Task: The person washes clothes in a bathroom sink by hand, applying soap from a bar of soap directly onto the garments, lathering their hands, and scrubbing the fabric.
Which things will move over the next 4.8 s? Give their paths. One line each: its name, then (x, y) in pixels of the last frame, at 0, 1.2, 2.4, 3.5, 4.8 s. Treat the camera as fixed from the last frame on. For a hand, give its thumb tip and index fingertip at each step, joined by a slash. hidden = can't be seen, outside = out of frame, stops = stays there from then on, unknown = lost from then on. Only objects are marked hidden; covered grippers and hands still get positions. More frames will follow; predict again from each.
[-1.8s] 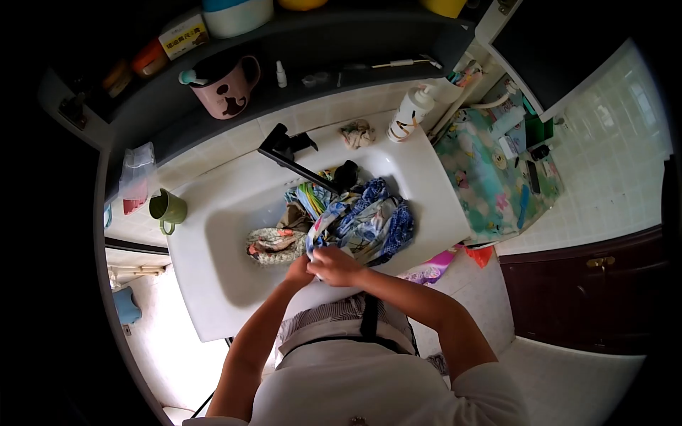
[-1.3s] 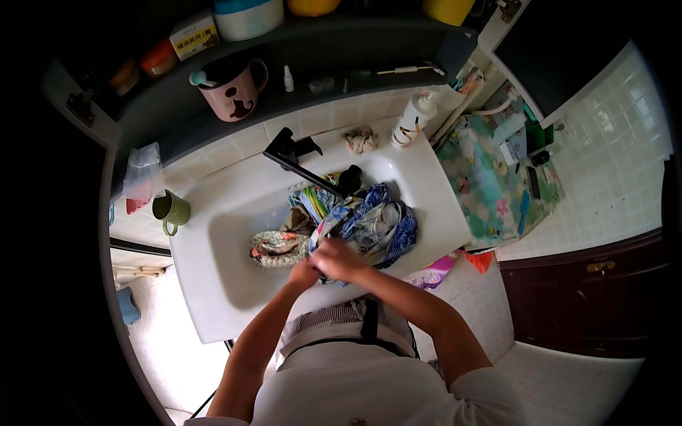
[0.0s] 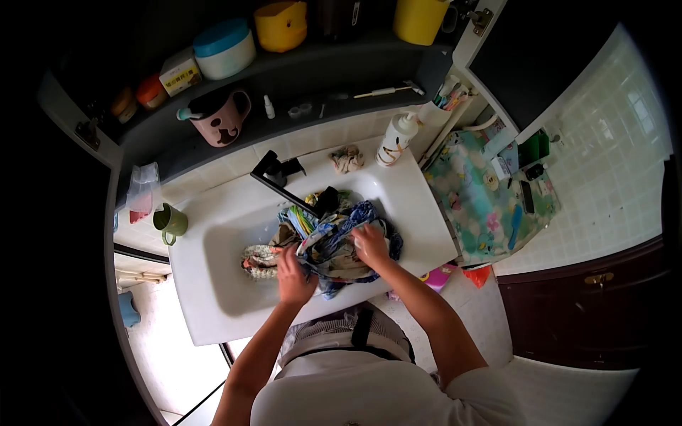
white bar of soap: (358, 243) (332, 253) hidden hidden hidden
blue floral garment: (343, 247) (365, 238) (361, 239) (358, 235) (353, 242)
left hand: (319, 277)/(300, 248) (340, 289)/(330, 251) (329, 279)/(326, 248) (327, 282)/(326, 257) (322, 284)/(320, 264)
right hand: (358, 241)/(354, 237) (334, 259)/(332, 254) (333, 269)/(329, 260) (335, 250)/(338, 245) (314, 250)/(315, 245)

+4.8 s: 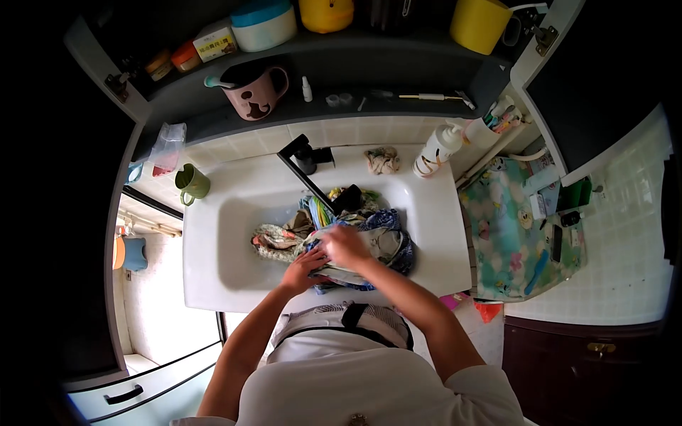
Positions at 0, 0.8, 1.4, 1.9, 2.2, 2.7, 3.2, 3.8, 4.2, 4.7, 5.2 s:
white bar of soap: hidden (355, 222) (366, 228) (352, 234) (352, 236) (352, 238) (351, 241) (355, 238) (360, 240) (356, 250) (368, 250)
blue floral garment: (368, 247) (353, 252) (352, 253) (355, 254) (363, 249) (363, 246) (351, 255) stops
left hand: (324, 281)/(328, 260) (323, 281)/(323, 264) (318, 282)/(320, 266) (319, 282)/(321, 265) (318, 282)/(319, 266) (318, 284)/(319, 266) (317, 283)/(319, 267) (314, 279)/(318, 268) (313, 278)/(317, 269) (328, 269)/(327, 258) (365, 261)/(375, 230)
right hand: (326, 245)/(328, 241) (355, 224)/(357, 220) (362, 225)/(371, 227) (347, 236)/(352, 233) (336, 253)/(336, 250) (337, 263)/(341, 261) (348, 248)/(349, 244) (355, 239)/(356, 235) (359, 241)/(359, 236) (349, 255)/(352, 237) (374, 251)/(376, 233)

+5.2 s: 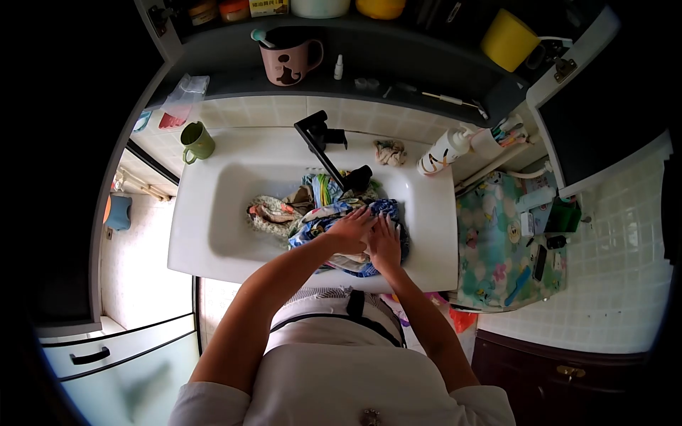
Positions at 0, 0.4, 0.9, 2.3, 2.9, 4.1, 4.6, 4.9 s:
white bar of soap: (366, 234) (374, 235) (384, 237) hidden (361, 228) (363, 236) stops
blue floral garment: (346, 236) (356, 234) (352, 223) stops
left hand: (361, 245)/(375, 216) (356, 238)/(367, 222) (367, 243)/(367, 234) (354, 259)/(367, 226) (358, 242)/(361, 219) (341, 262)/(350, 242) stops
right hand: (371, 236)/(375, 219) (356, 232)/(354, 231) (372, 234)/(366, 247) (352, 251)/(366, 221) (362, 238)/(362, 220) (377, 269)/(373, 250) stops

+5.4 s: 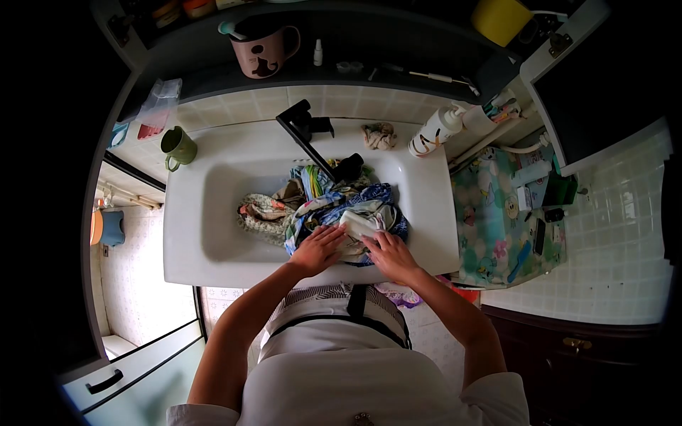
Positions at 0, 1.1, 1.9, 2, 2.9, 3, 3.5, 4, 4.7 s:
white bar of soap: (358, 225) (354, 225) (364, 220) (371, 211) (317, 214) (317, 213) (319, 213) (323, 219) (326, 215)
left hand: (338, 255)/(345, 234) (335, 239)/(339, 225) (328, 219)/(336, 216) (332, 217)/(342, 217) (299, 200)/(316, 192) (299, 200)/(316, 191) (306, 204)/(319, 196) (307, 207)/(322, 199) (328, 212)/(323, 204)
right hand: (371, 255)/(366, 237) (360, 241)/(359, 208) (356, 230)/(379, 194) (355, 217)/(390, 188) (330, 246)/(324, 230) (331, 246)/(323, 230) (329, 249)/(322, 234) (337, 242)/(335, 218) (349, 244)/(330, 223)

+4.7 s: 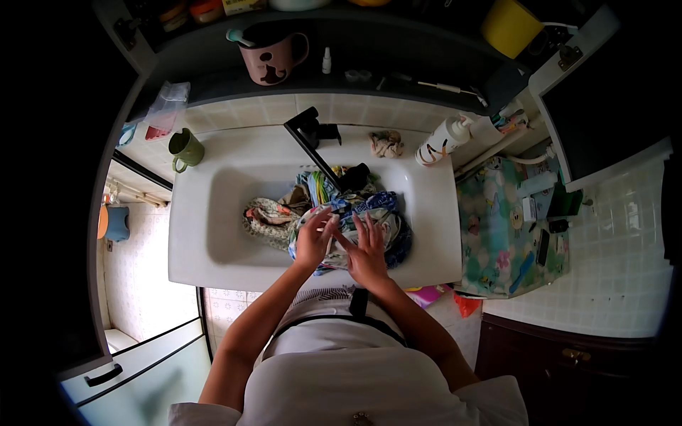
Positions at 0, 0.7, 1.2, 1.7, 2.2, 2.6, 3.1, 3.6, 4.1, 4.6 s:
left hand: (334, 220)/(329, 211) (320, 219)/(328, 214) (339, 232)/(344, 228) (330, 221)/(355, 223) (323, 223)/(343, 217) (327, 216)/(352, 214) (324, 210)/(353, 205) (326, 210)/(351, 207) (325, 216)/(350, 213) (340, 214)/(371, 215)
right hand: (353, 252)/(335, 231) (352, 259)/(338, 237) (362, 266)/(353, 242) (333, 258)/(342, 232) (323, 246)/(329, 224) (328, 240)/(336, 214) (321, 246)/(329, 215) (333, 231)/(332, 215) (326, 228)/(334, 206) (351, 230)/(350, 215)

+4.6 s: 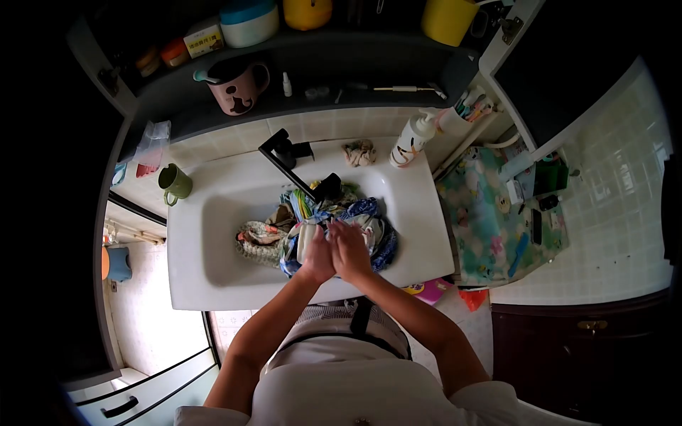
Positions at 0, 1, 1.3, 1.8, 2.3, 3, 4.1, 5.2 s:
left hand: (320, 223)/(350, 220) (300, 233)/(331, 221) (290, 217)/(326, 214) (312, 244)/(328, 240) (313, 243)/(321, 238) (302, 229)/(323, 230) (298, 237)/(312, 235) (286, 227)/(309, 218)
right hand: (332, 237)/(330, 223) (301, 248)/(305, 224) (309, 248)/(317, 218) (319, 250)/(321, 222) (314, 253)/(312, 237) (311, 250)/(314, 249) (309, 240)/(309, 231) (289, 255)/(288, 226)

